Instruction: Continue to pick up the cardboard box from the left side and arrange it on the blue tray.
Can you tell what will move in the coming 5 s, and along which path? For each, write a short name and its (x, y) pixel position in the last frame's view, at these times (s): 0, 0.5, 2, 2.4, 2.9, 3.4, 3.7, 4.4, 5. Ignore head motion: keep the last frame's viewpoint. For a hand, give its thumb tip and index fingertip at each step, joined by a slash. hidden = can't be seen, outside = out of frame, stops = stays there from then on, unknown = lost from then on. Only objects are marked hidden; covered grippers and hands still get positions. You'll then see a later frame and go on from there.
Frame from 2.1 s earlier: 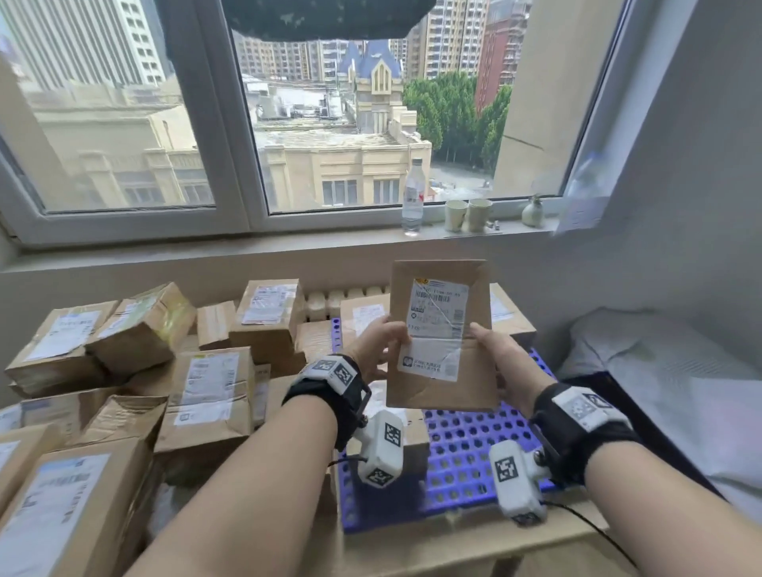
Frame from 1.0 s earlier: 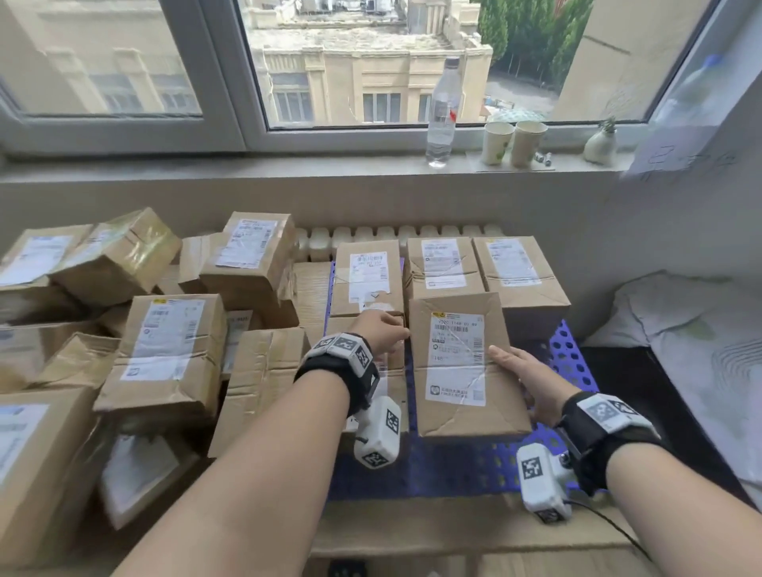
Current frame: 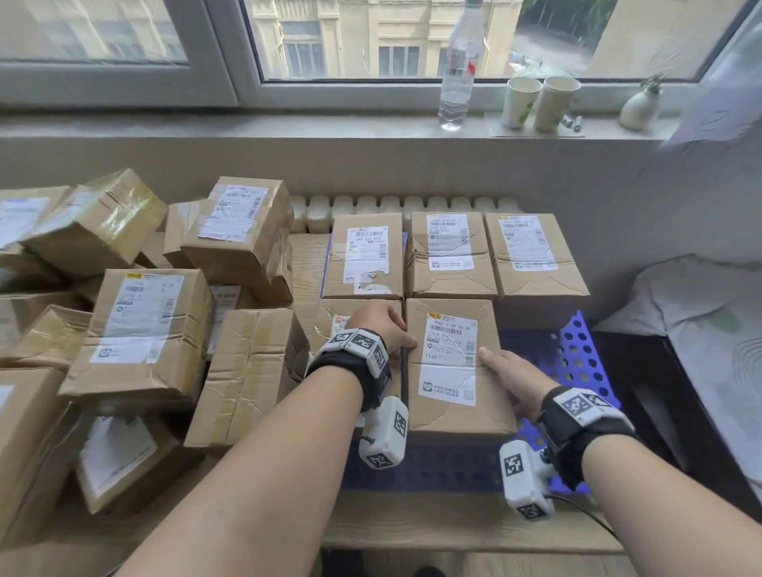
cardboard box with white label and yellow corner mark: (458, 366) (458, 366) (444, 346) stops
smooth cardboard box with blue-topped barcode label: (26, 440) (26, 440) (26, 440) (26, 440) (34, 431) (49, 432) (39, 424) outside (196, 460)
left hand: (420, 342)/(405, 331) (412, 337)/(408, 334) (45, 401)/(66, 396) outside outside outside outside outside (17, 499)/(111, 377)
right hand: (479, 348)/(477, 359) (482, 319)/(487, 329) (193, 368)/(192, 375) (65, 409)/(73, 418) (24, 435)/(73, 442) outside/(61, 435) outside/(53, 426) outside (128, 499)/(194, 485)

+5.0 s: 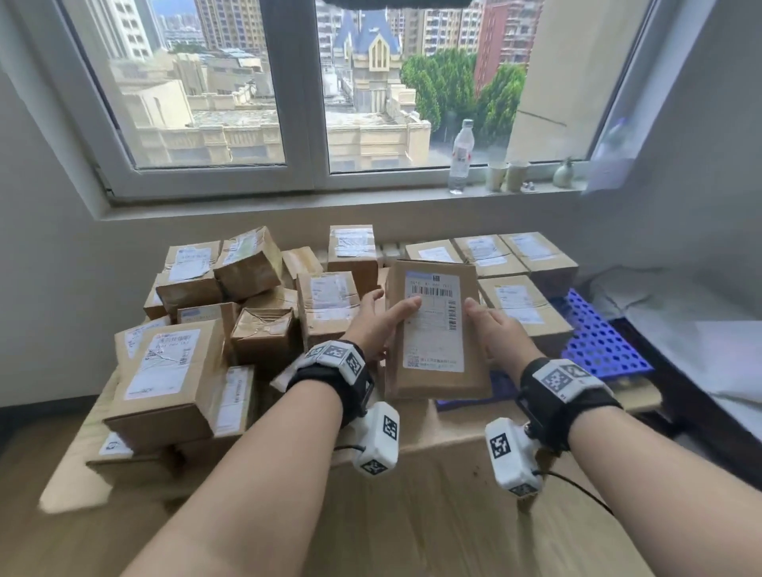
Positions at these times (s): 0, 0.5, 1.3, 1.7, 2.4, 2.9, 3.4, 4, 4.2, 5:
smooth cardboard box with blue-topped barcode label: (435, 331) (587, 314) (637, 280) (604, 286) (578, 299) (589, 275) (548, 254) (462, 223) (447, 234) (442, 238)
left hand: (425, 296)/(385, 291) (573, 281)/(521, 292) (599, 267)/(589, 275) (554, 274)/(548, 274) (547, 289)/(536, 285) (564, 263)/(547, 280) (532, 241)/(513, 261) (451, 225)/(447, 228) (431, 234)/(428, 239) (391, 234)/(388, 237)
right hand: (464, 295)/(459, 319) (609, 294)/(594, 307) (661, 255)/(635, 275) (613, 264)/(605, 281) (583, 282)/(574, 300) (593, 264)/(583, 279) (553, 236)/(539, 259) (477, 224)/(469, 229) (465, 232)/(459, 236) (435, 205)/(432, 205)

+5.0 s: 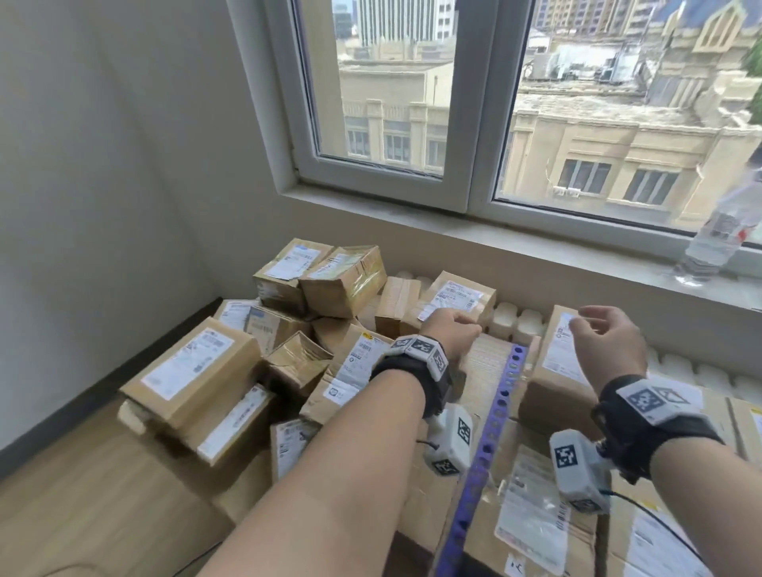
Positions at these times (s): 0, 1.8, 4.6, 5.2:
cardboard box with taped seam and yellow-marked label: (429, 488) (453, 473) outside outside
left hand: (479, 330)/(479, 329) (423, 401)/(437, 413) outside (639, 513)/(652, 521)
right hand: (578, 315)/(578, 310) (461, 409)/(482, 416) outside outside/(745, 508)

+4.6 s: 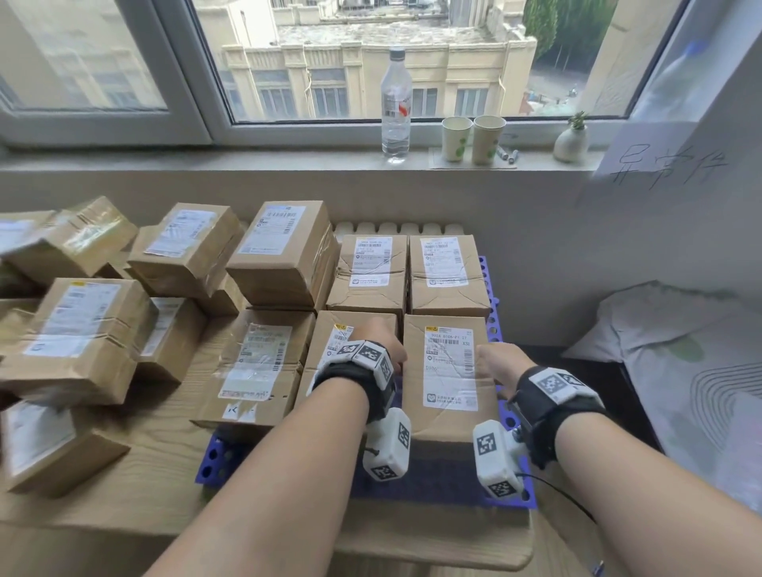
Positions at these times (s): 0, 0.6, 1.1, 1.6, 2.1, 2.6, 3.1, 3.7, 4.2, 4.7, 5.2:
creased cardboard box with tape across its label: (81, 335) (81, 335) (81, 335) (81, 335) (76, 330) (108, 337) (97, 350) (146, 381) (294, 311) (382, 249) (373, 232)
left hand: (401, 362)/(395, 355) (287, 328)/(294, 329) (59, 359)/(78, 361) outside (45, 301)/(20, 307) (66, 305)/(63, 317) (39, 317)/(39, 326) (87, 348)/(103, 359) (253, 272)/(260, 295) (344, 208)/(347, 235) (299, 200)/(284, 186)
right hand: (479, 352)/(475, 355) (361, 304)/(365, 298) (183, 338)/(178, 340) (123, 322)/(113, 328) (125, 302)/(137, 313) (111, 306)/(126, 333) (94, 311)/(129, 334) (148, 340)/(164, 365) (310, 279)/(313, 299) (399, 230)/(396, 243) (382, 208)/(387, 228)

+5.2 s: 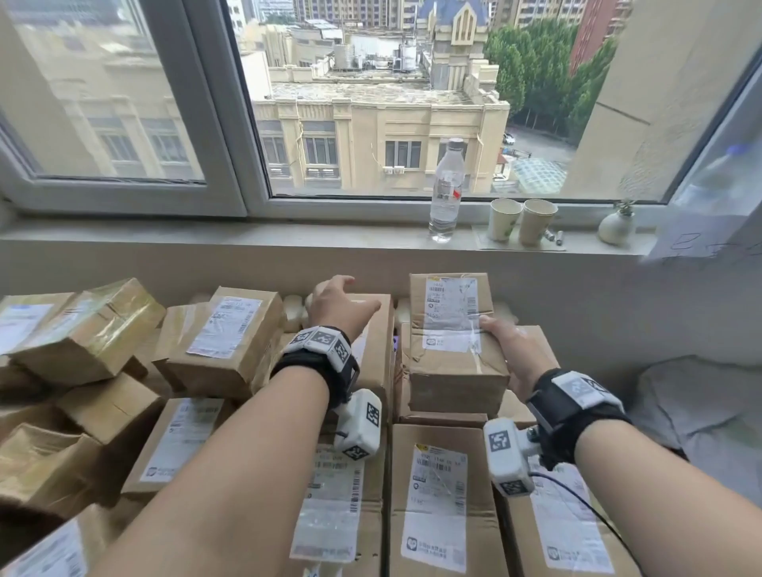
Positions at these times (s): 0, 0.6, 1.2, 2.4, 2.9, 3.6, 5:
creased cardboard box with tape across its label: (455, 335) (439, 347) stops
cardboard box with wrinkled white label: (226, 339) (226, 339) (226, 339) (226, 339) (225, 337) (243, 337) (227, 438)
left hand: (375, 300)/(352, 280) (368, 318)/(326, 295) (372, 318)/(327, 295) (184, 409)/(184, 378) (168, 359)/(169, 338) (206, 346)/(201, 336) (172, 422)/(197, 419)
right hand: (474, 315)/(467, 328) (455, 330)/(450, 344) (462, 323)/(472, 320) (255, 390)/(256, 366) (224, 364)/(242, 342) (245, 364)/(279, 351) (254, 444)/(260, 449)

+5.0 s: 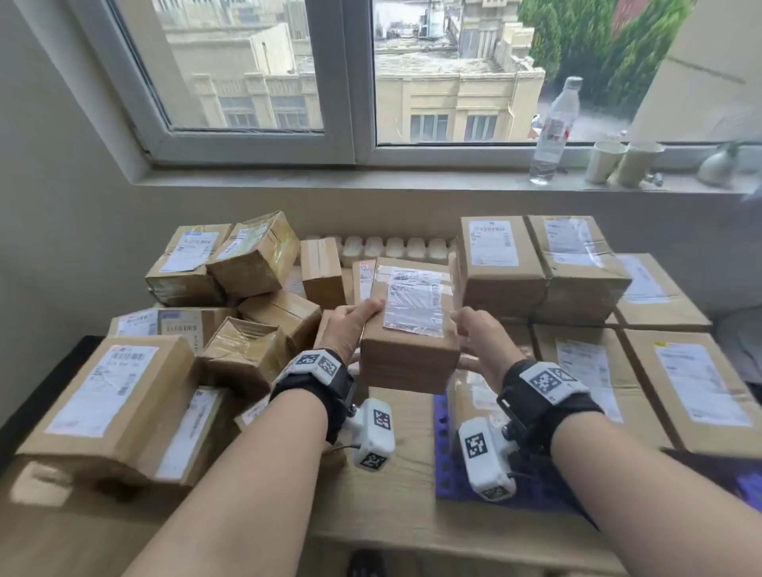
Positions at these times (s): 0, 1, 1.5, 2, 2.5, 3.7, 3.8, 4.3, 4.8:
cardboard box with wrinkled white label: (412, 321) (746, 347) (749, 246) (667, 257) (659, 261) (681, 250) (681, 250) (681, 250) hidden
left hand: (388, 297)/(377, 311) (716, 327)/(662, 325) (713, 222)/(669, 238) (619, 237)/(613, 229) (567, 219)/(565, 206) (540, 237)/(499, 222) (550, 244)/(518, 221) (477, 273)/(461, 248) (299, 335)/(287, 308)
right hand: (451, 317)/(450, 324) outside outside/(751, 252) (694, 247)/(674, 262) (679, 258)/(678, 250) (653, 231)/(657, 207) (634, 229)/(627, 214) (536, 255)/(525, 238) (357, 317)/(354, 298)

